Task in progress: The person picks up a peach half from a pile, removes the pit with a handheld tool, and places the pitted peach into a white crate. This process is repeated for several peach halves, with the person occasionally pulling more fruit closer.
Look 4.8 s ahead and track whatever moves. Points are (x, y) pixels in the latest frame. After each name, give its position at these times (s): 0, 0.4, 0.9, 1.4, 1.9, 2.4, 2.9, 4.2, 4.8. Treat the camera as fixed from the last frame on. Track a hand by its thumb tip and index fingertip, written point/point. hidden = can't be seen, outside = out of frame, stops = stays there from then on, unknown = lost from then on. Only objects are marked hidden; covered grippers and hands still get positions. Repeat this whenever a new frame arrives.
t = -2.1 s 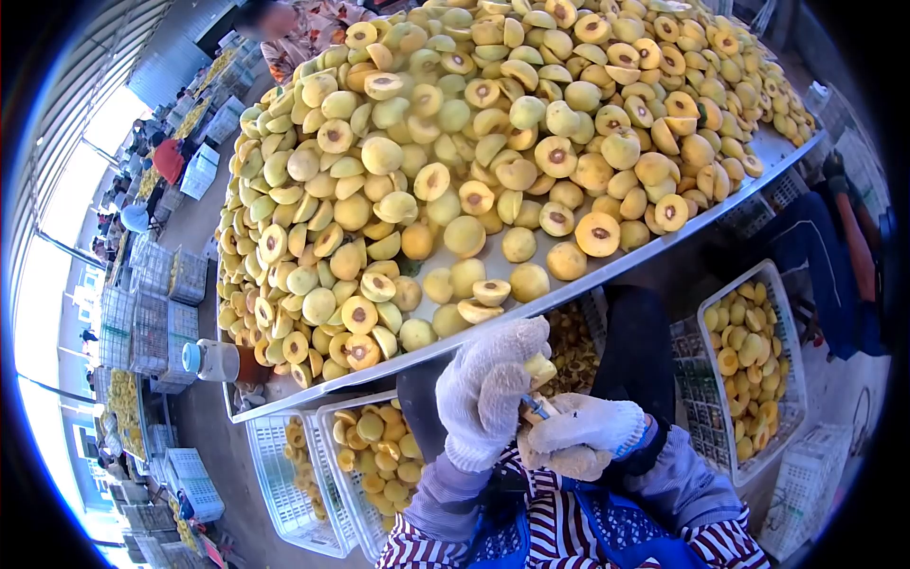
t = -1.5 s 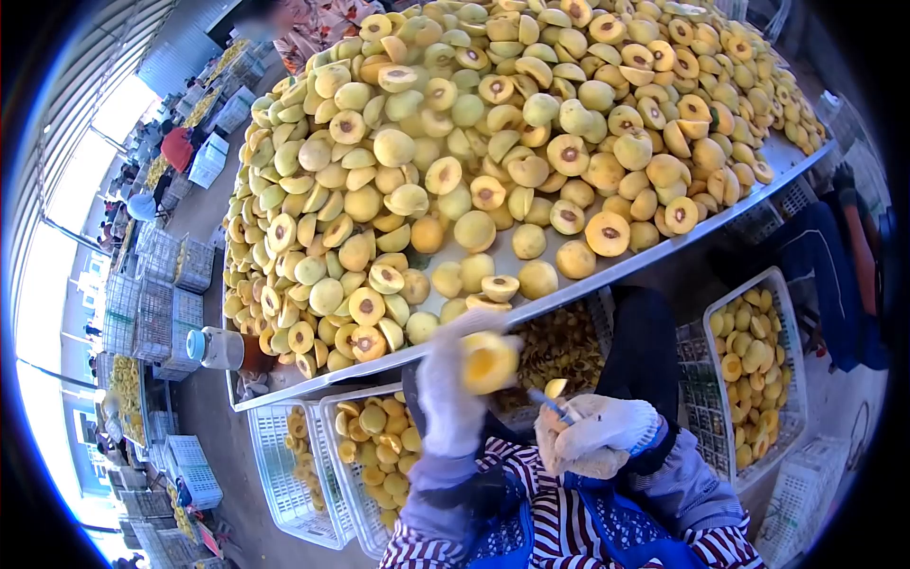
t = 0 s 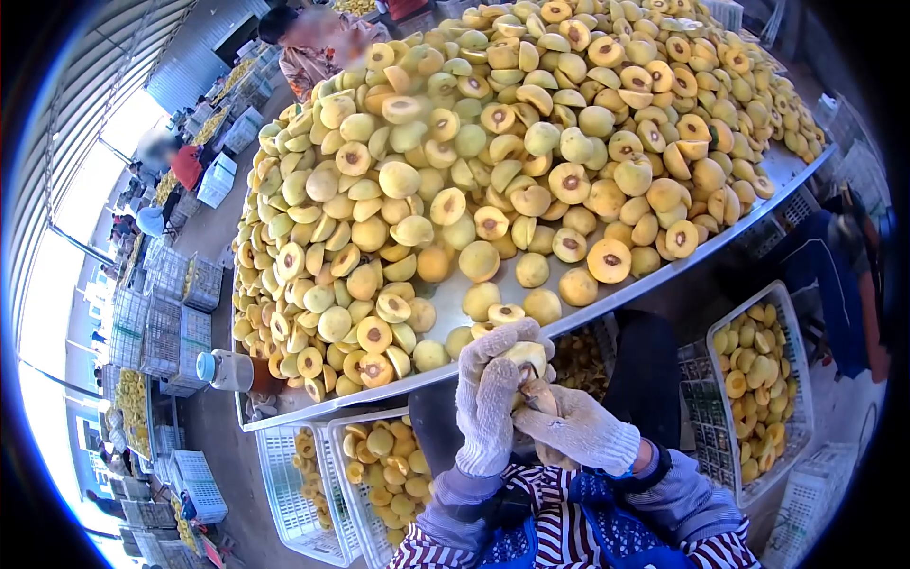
metal loop pitting tool with wooden handle: (536, 391) (552, 402) (550, 421) (550, 420) (559, 430) (561, 414) (557, 409) (535, 396) (532, 404)
yellow peach half: (523, 360) (519, 375) (557, 404) (554, 402) (535, 404) (557, 388) (568, 385) hidden hidden
yellow peach half: (481, 300) (481, 300) (481, 300) (481, 300) (481, 300) (481, 300) (481, 300) hidden (520, 381)
left hand: (507, 360)/(516, 332) (547, 363)/(552, 341) (554, 378)/(563, 359) (554, 372)/(572, 368) (556, 383)/(566, 362) (561, 377)/(570, 354) (547, 367)/(574, 346) (482, 309)/(463, 282) (545, 384)/(525, 331)
right hand: (515, 415)/(519, 422) (529, 430)/(534, 452) (544, 444)/(555, 474) (544, 445)/(553, 473) (548, 445)/(550, 476) (550, 433)/(554, 467) (551, 437)/(554, 469) (528, 425)/(535, 437) (531, 425)/(537, 421)

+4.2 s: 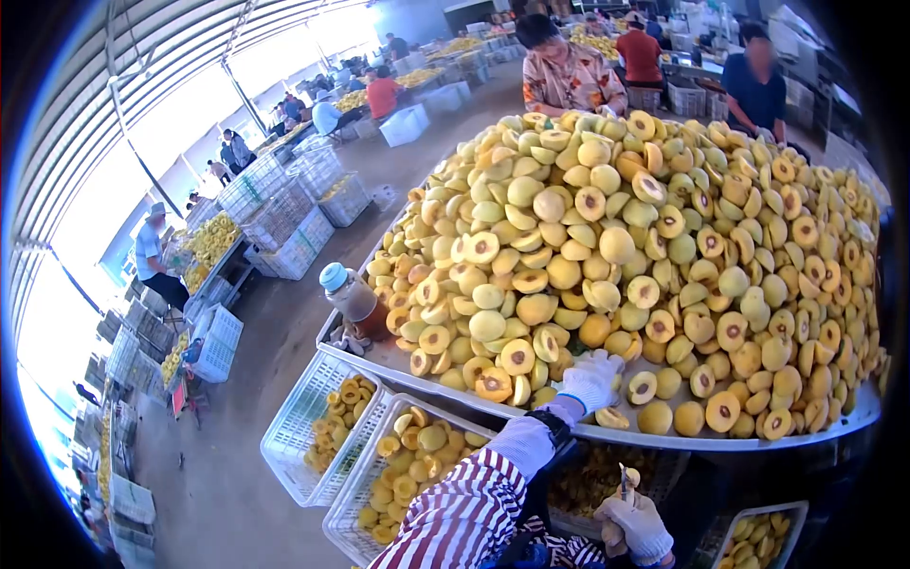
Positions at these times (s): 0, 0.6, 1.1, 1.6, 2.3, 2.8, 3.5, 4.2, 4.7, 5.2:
metal loop pitting tool with wooden handle: (628, 485) (628, 489) (628, 494) (629, 496) (634, 512) (643, 514) (646, 518) (659, 490) (656, 481) (696, 476)
yellow peach half: hidden (651, 469) (634, 455) (668, 476) (682, 499) (697, 500) (639, 470) hidden hidden hidden
yellow peach half: (643, 387) (643, 387) (643, 387) (643, 387) (643, 387) (643, 387) (643, 387) (668, 388) (689, 456) (679, 473)
left hand: (616, 392)/(615, 361) (656, 479)/(671, 433) (607, 430)/(628, 412) (642, 457)/(648, 434) (661, 487)/(675, 462) (667, 478)/(685, 469) (608, 426)/(633, 435) (664, 400)/(652, 370) (666, 429)/(675, 425) (666, 471)/(671, 447)
right hand: (608, 504)/(605, 516) (604, 505)/(607, 505) (607, 509)/(613, 501) (608, 506)/(603, 510) (617, 526)/(609, 551) (630, 530)/(617, 556) (630, 542)/(618, 557) (641, 500)/(634, 503) (636, 489)/(633, 486) (670, 485)/(663, 477)

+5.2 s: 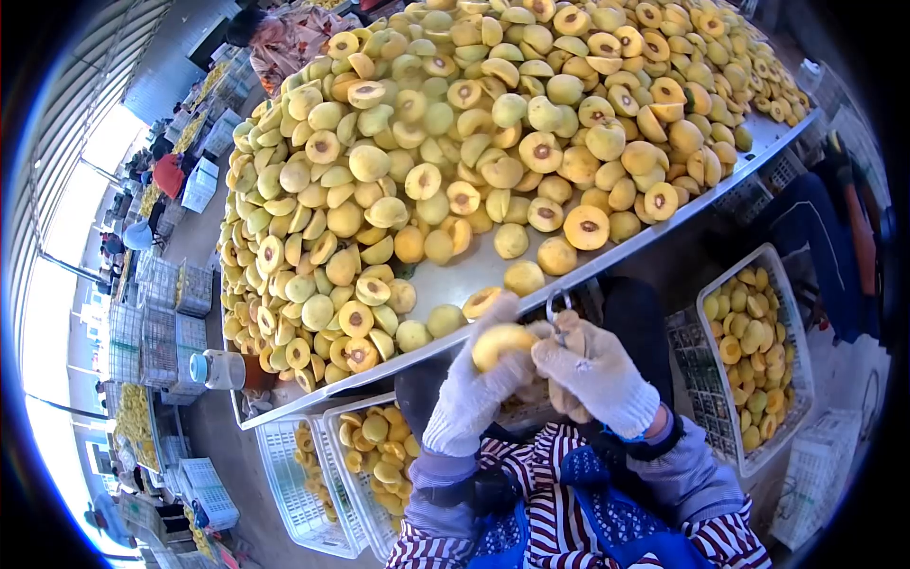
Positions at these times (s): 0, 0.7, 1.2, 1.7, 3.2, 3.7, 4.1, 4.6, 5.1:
metal loop pitting tool with wooden handle: (563, 324) (528, 373) (531, 381) (546, 372) (553, 412) (528, 403) (537, 396) (532, 371) (524, 352)
yellow peach half: (503, 347) (493, 357) (514, 348) (532, 334) (540, 383) (526, 386) (391, 395) hidden hidden
yellow peach half: (482, 303) (482, 303) (482, 303) (482, 303) (482, 303) (482, 303) (482, 303) (489, 290) (499, 325)
left hand: (513, 343)/(514, 311) (451, 347)/(483, 308) (496, 354)/(503, 315) (523, 352)/(520, 310) (555, 381)/(568, 337) (483, 346)/(546, 340) (352, 373)/(378, 358) (496, 298)/(469, 280) (464, 304)/(490, 288)
right hand: (530, 355)/(527, 346) (506, 400)/(508, 387) (506, 406)/(510, 419) (521, 399)/(529, 415) (547, 428)/(552, 458) (525, 433)/(536, 463) (526, 441)/(539, 448) (513, 393)/(514, 384) (504, 373)/(511, 374)

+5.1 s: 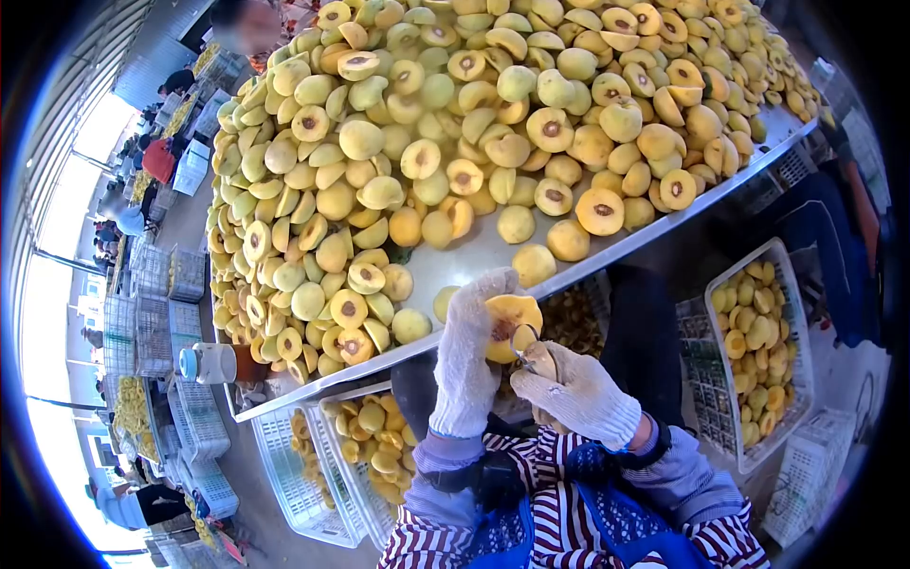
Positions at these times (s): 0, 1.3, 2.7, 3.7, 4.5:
metal loop pitting tool with wooden handle: (535, 356) (548, 406) (539, 375) (538, 394) (535, 390)
yellow peach half: (509, 327) (378, 396) hidden hidden hidden
greenish-yellow peach half: (446, 303) (446, 303) (519, 363) (521, 375) (500, 370)
left hand: (470, 305)/(497, 282) (341, 373)/(364, 359) (488, 323)/(531, 319) (480, 352)/(512, 313) (455, 365)/(474, 318)
right hand: (513, 380)/(519, 378) (542, 439)/(548, 446) (521, 401)/(530, 388) (513, 430)/(515, 426) (516, 415)/(520, 391)

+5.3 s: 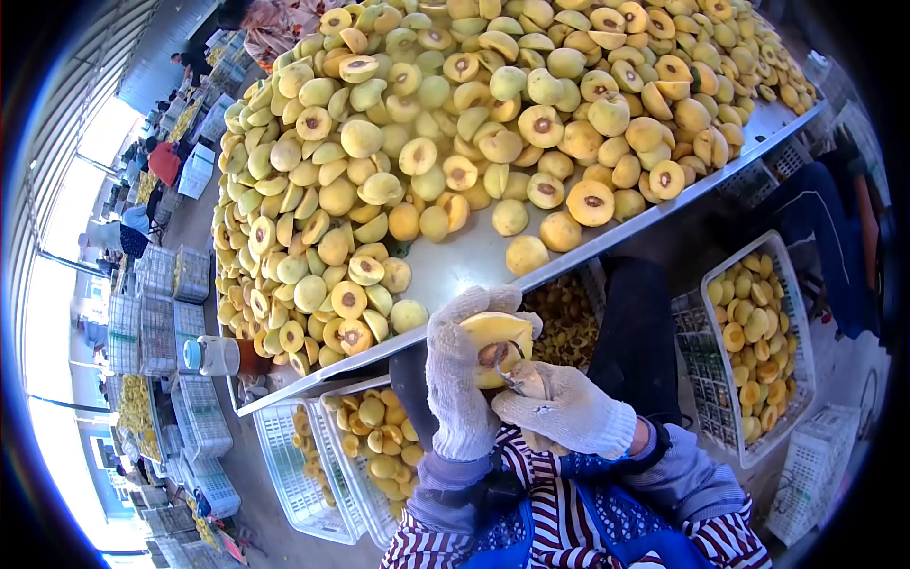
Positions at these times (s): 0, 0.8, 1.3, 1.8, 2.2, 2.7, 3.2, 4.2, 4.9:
metal loop pitting tool with wooden handle: (522, 377) hidden hidden hidden (563, 358) (555, 374) hidden hidden (541, 408)
greenish-yellow peach half: (495, 349) hidden hidden hidden (516, 336) (527, 339) (516, 396) hidden (549, 382)
left hand: (447, 334)/(475, 295) (534, 370)/(520, 324) (532, 355)/(516, 308) (539, 390)/(531, 345) (532, 333)/(520, 292) (513, 339)/(519, 307) (531, 392)/(515, 342) (569, 365)/(574, 322) (543, 375)/(556, 344)
right hand: (495, 408)/(492, 400) (535, 410)/(538, 413) (556, 392)/(549, 405) (540, 390)/(535, 387) (530, 382)/(529, 381) (522, 402)/(525, 406) (524, 427)/(531, 437) (540, 400)/(544, 423) (533, 430)/(540, 455)

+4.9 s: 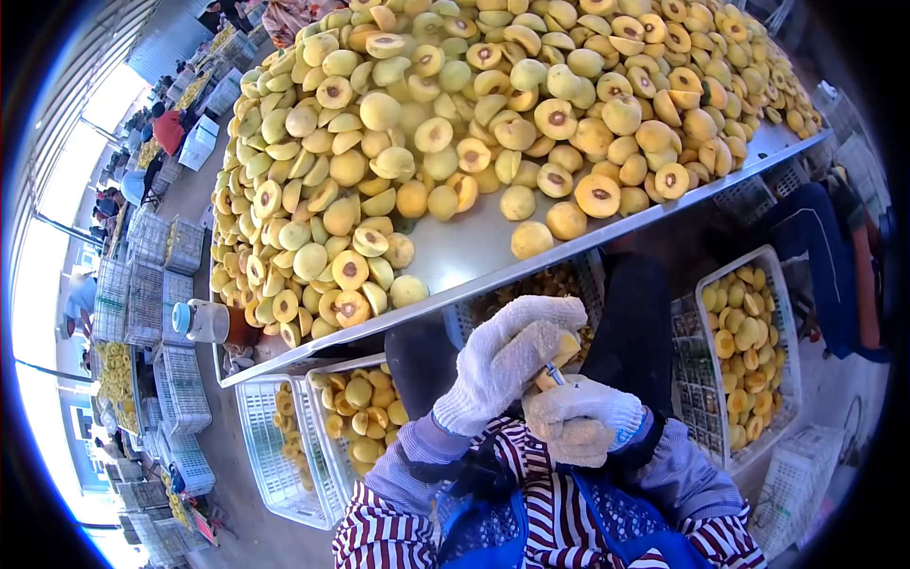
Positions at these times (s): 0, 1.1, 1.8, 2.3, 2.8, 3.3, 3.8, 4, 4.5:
metal loop pitting tool with wooden handle: (550, 377) (535, 366) (486, 379) (478, 375) (474, 390) (468, 406) (451, 416) (452, 419) (436, 429)
left hand: (558, 338)/(570, 310) (330, 428)/(326, 414) (323, 391)/(298, 386) (369, 416)/(358, 408) (425, 476)/(423, 474) (372, 432)/(367, 435) (414, 505)/(413, 498) (374, 463)/(358, 458) (412, 474)/(405, 472)
right hand: (541, 399)/(547, 426) (528, 402)/(538, 415) (480, 403)/(496, 417) (472, 399)/(485, 412) (471, 413)/(485, 425) (464, 425)/(479, 438) (449, 436)/(464, 446) (450, 440)/(465, 451) (435, 451)/(445, 460)

